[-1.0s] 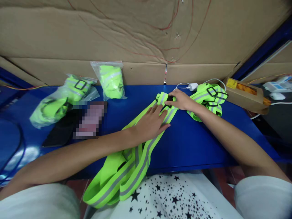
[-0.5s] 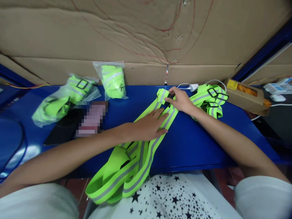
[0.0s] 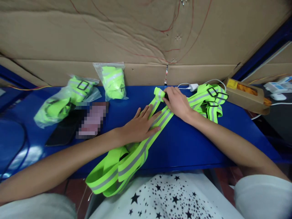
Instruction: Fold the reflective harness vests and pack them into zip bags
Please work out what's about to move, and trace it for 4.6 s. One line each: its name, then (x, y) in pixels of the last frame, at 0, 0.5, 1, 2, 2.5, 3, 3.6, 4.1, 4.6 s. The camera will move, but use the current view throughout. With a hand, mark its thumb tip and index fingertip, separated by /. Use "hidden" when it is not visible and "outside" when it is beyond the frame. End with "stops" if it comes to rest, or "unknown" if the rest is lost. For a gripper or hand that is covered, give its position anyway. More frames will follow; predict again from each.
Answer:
neon reflective harness vest: (135, 149) (136, 155) (146, 155) (147, 145) (150, 147) (152, 144) stops
left hand: (160, 128)/(161, 113) (159, 136)/(159, 118) (160, 141)/(162, 123) (154, 122)/(151, 111) (150, 124)/(160, 120) (150, 129)/(155, 122) (155, 127)/(161, 120) (150, 127)/(157, 127) (146, 131)/(155, 129)
right hand: (166, 97)/(164, 95) (158, 107)/(158, 106) (159, 107)/(158, 98) (159, 106)/(155, 100) (158, 106)/(155, 100) (156, 107)/(153, 101) (155, 104)/(152, 99) (156, 103)/(153, 98) (154, 105)/(152, 102)

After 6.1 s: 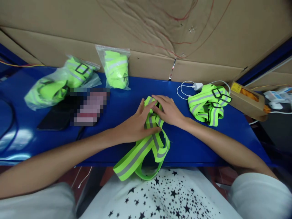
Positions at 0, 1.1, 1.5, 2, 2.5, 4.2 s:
neon reflective harness vest: (151, 139) (150, 135) (154, 126) (157, 128) (156, 125) (154, 122)
left hand: (160, 128)/(155, 101) (148, 132)/(162, 107) (149, 137)/(163, 138) (157, 154)/(166, 130) (159, 168)/(163, 142) unknown
right hand: (152, 107)/(150, 96) (155, 105)/(156, 104) (158, 103)/(157, 96) (158, 109)/(148, 105) (150, 116)/(148, 103) (161, 121)/(149, 116)

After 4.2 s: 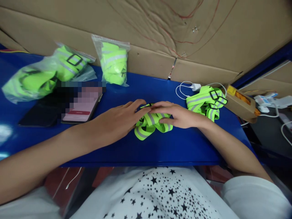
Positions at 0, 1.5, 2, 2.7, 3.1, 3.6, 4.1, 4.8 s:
neon reflective harness vest: (153, 121) (153, 112) (155, 116) stops
right hand: (160, 120)/(148, 115) (154, 111)/(147, 99) (158, 135)/(146, 101) (155, 136)/(146, 103) (153, 133)/(146, 104) (159, 131)/(147, 105) (156, 136)/(147, 105) (157, 134)/(146, 106)

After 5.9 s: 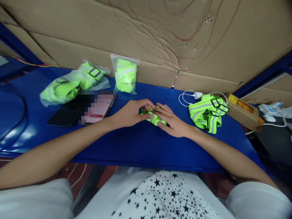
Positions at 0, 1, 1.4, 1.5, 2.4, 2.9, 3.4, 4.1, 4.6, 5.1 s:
neon reflective harness vest: (154, 116) (154, 114) (155, 116) (156, 115) (156, 114) (158, 110) (159, 108) (178, 96) (176, 97) (172, 98)
clear plastic zip bag: (104, 84) (104, 84) (104, 84) (104, 84) (104, 84) (102, 79) (90, 53) (147, 111) (140, 122) (142, 120)
left hand: (153, 116)/(153, 111) (155, 117)/(153, 105) (155, 127)/(156, 109) (158, 126)/(156, 108) (160, 120)/(151, 110) (111, 83)/(107, 83) (80, 41)/(53, 8) (137, 119)/(153, 116) (139, 137)/(155, 122) (149, 118)/(152, 111)
right hand: (158, 124)/(150, 113) (154, 120)/(155, 102) (154, 121)/(153, 107) (153, 120)/(154, 106) (151, 126)/(154, 110) (157, 116)/(158, 106) (157, 114)/(159, 104) (174, 98)/(179, 93) (173, 99)/(178, 92) (170, 101)/(173, 93)

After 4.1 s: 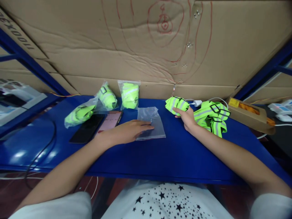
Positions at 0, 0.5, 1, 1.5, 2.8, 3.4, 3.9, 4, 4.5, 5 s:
neon reflective harness vest: (177, 106) (175, 107) (171, 109) (168, 111) (163, 119) (159, 124) (156, 125) (154, 124) (151, 123) (147, 127)
clear plastic zip bag: (150, 123) (144, 134) (145, 132) (137, 143) (140, 136) (139, 139) (140, 138) (139, 138) (138, 136) (139, 134)
left hand: (141, 132)/(155, 128) (143, 148)/(157, 133) (152, 129)/(154, 122) (153, 132)/(152, 131) (150, 122)/(151, 121) (155, 141)/(156, 111) (156, 137)/(157, 112) (155, 134)/(155, 110) (155, 130)/(154, 109) (156, 133)/(157, 111)
right hand: (173, 108)/(178, 103) (172, 110)/(177, 102) (169, 112)/(172, 104) (167, 115)/(168, 108) (163, 123)/(161, 119) (160, 129)/(158, 121) (156, 130)/(157, 118) (158, 129)/(156, 118) (158, 125)/(156, 118) (157, 123)/(152, 127)

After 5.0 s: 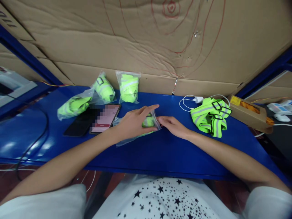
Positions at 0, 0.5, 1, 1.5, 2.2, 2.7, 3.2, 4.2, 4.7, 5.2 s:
neon reflective harness vest: (147, 122) (137, 127) (132, 132) (134, 143) (137, 151) (136, 150) (139, 146) (140, 145) (141, 143) (150, 133)
clear plastic zip bag: (138, 130) (135, 128) (132, 132) (134, 143) (136, 152) (136, 151) (138, 147) (139, 146) (140, 145) (149, 132)
left hand: (156, 128)/(157, 106) (149, 116)/(152, 109) (146, 120)/(148, 118) (151, 125)/(149, 128) (155, 127)/(152, 130) (156, 126)/(154, 126) (155, 122)/(154, 124) (155, 124)/(153, 125) (154, 123)/(153, 125) (155, 118)/(156, 118)
right hand: (158, 118)/(151, 123) (155, 122)/(146, 124) (157, 120)/(150, 117) (154, 125)/(153, 126) (154, 129)/(156, 132) (153, 131)/(157, 132) (154, 127)/(157, 130) (154, 129)/(159, 131) (155, 128)/(157, 130) (159, 115)/(161, 116)

